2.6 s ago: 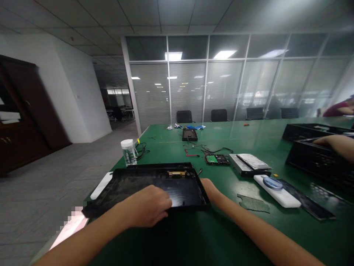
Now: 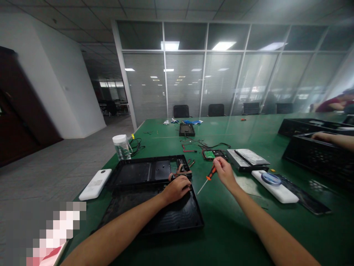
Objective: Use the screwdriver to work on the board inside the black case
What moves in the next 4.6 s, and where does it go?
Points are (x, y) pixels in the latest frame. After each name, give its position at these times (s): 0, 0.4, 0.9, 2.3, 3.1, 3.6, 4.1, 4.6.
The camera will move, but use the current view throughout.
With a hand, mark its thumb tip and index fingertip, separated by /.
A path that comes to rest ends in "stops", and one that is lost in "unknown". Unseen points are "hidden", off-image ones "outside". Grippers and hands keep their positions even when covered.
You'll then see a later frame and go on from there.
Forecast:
orange-handled screwdriver: (209, 178) (199, 177) (201, 177) (194, 179) (194, 177) (192, 178) (215, 169) (223, 174)
left hand: (190, 190)/(191, 189) (190, 190)/(191, 186) (189, 190)/(191, 186) (190, 190)/(192, 188) (190, 190)/(191, 188) (190, 190)/(191, 187) (191, 190)/(192, 189) (192, 195)/(194, 196)
right hand: (215, 161)/(214, 165) (208, 167)/(207, 169) (207, 169)/(207, 171) (193, 175)/(200, 174) (193, 165)/(199, 167) (191, 166)/(198, 169) (224, 166)/(220, 171) (212, 175)/(211, 181)

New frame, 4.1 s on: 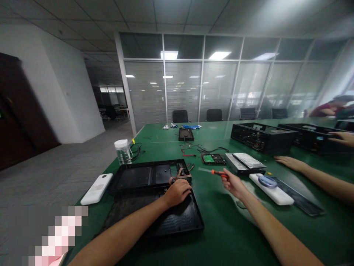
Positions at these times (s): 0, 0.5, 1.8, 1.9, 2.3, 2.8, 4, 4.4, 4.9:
orange-handled screwdriver: (213, 172) (221, 177) hidden hidden (215, 175) (202, 185) (196, 187) (207, 173) (207, 169)
black case panel with ribbon cables: (150, 176) (150, 176) (149, 207) (150, 213) (154, 214) (154, 210) (150, 217) stops
black cover panel with brass strip: (153, 213) (153, 213) hidden hidden (162, 175) stops
left hand: (191, 193)/(192, 192) (192, 197)/(194, 199) (158, 236)/(158, 231) (158, 246)/(159, 240) (162, 250)/(161, 242) (162, 188)/(166, 183) (176, 183)/(175, 183) (185, 188)/(185, 189) (185, 190)/(187, 189)
right hand: (222, 169)/(219, 174) (210, 177)/(210, 184) unknown

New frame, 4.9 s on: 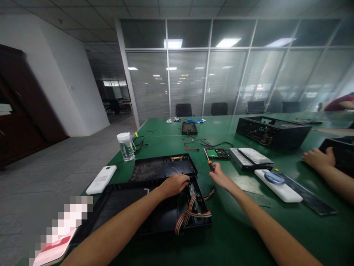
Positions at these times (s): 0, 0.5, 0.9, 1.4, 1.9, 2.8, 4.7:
orange-handled screwdriver: (210, 163) (211, 168) (203, 177) (200, 176) (192, 174) (192, 174) (207, 235)
left hand: (187, 184)/(189, 182) (189, 186)/(190, 189) (188, 187)/(190, 186) (188, 186)/(190, 187) (187, 187)/(188, 187) (187, 187)/(189, 188) (172, 178)/(173, 177)
right hand: (210, 173)/(210, 166) (216, 160)/(217, 158) (210, 168)/(211, 170) (205, 168)/(209, 172) (189, 160)/(196, 162) (188, 161)/(193, 162) (205, 229)/(202, 221)

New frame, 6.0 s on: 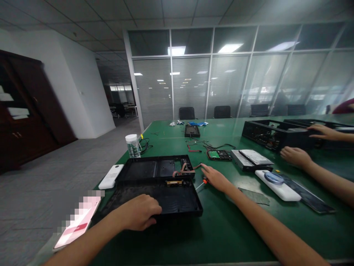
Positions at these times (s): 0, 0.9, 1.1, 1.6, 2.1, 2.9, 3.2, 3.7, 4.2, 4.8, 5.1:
orange-handled screwdriver: (205, 182) (208, 175) (208, 175) (209, 174) (211, 171) (202, 173) (202, 173) (191, 167) stops
black cover panel with brass strip: (150, 201) (157, 197) stops
left hand: (154, 223)/(155, 220) (191, 185)/(192, 183) (191, 182)/(192, 184) (190, 178)/(191, 181) (191, 182)/(191, 184) (188, 181)/(188, 179) stops
right hand: (208, 176)/(200, 170) (209, 176)/(204, 174) (209, 176)/(204, 173) (209, 175)/(205, 173) (209, 171)/(208, 171) (209, 165)/(209, 170) (208, 166)/(208, 170) (188, 157)/(193, 159) (187, 155)/(192, 158) (190, 156)/(196, 159) (189, 156)/(196, 161)

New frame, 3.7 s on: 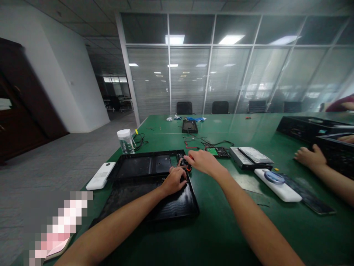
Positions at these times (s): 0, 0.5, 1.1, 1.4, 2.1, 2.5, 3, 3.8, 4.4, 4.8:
orange-handled screwdriver: (189, 167) (189, 165) (190, 166) (190, 167) (190, 167) (191, 168) (231, 150) (215, 244) hidden hidden
black case panel with ribbon cables: (151, 166) (151, 166) (151, 166) (151, 166) (151, 166) (151, 166) (151, 166) (150, 167) (146, 169) (148, 199)
black cover panel with brass strip: (150, 202) (150, 202) (150, 202) (150, 202) (150, 202) (150, 202) (150, 202) (155, 209) (157, 176) (158, 162)
left hand: (186, 182)/(186, 179) (187, 182)/(185, 179) (186, 182)/(186, 179) (187, 182)/(186, 179) (187, 182)/(186, 179) (187, 182)/(186, 179) (188, 188)/(189, 186) (159, 178)/(159, 174) (160, 185)/(160, 181) (157, 225)/(157, 226)
right hand: (186, 157)/(191, 158) (185, 154)/(191, 157) (188, 156)/(194, 158) (188, 155)/(195, 160) (190, 157)/(190, 159) (189, 157)/(193, 163) (237, 156)/(232, 158) (211, 230)/(206, 231) unknown

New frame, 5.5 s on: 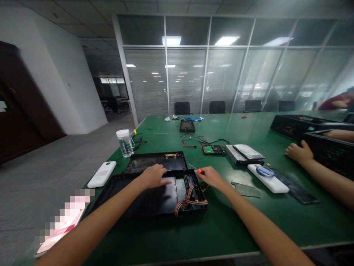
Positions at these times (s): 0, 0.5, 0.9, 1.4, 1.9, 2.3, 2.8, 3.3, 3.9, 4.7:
orange-handled screwdriver: (200, 171) (192, 177) (193, 177) (192, 177) (194, 175) (203, 165) (203, 164) (204, 150) (198, 169) (195, 170)
black case panel with ribbon cables: (152, 195) (148, 198) (147, 199) stops
left hand: (169, 184)/(164, 178) (158, 174)/(163, 173) (170, 177)/(168, 178) (167, 178)/(168, 178) (171, 169)/(172, 170) (182, 174)/(184, 174) (181, 175)/(184, 176) stops
right hand: (197, 173)/(201, 178) (193, 179)/(194, 181) (192, 178)/(194, 181) (192, 178)/(196, 183) (192, 176)/(197, 181) (202, 166)/(204, 169) (204, 168)/(205, 162) (215, 154)/(212, 155) (205, 162)/(204, 167) (200, 164)/(201, 169)

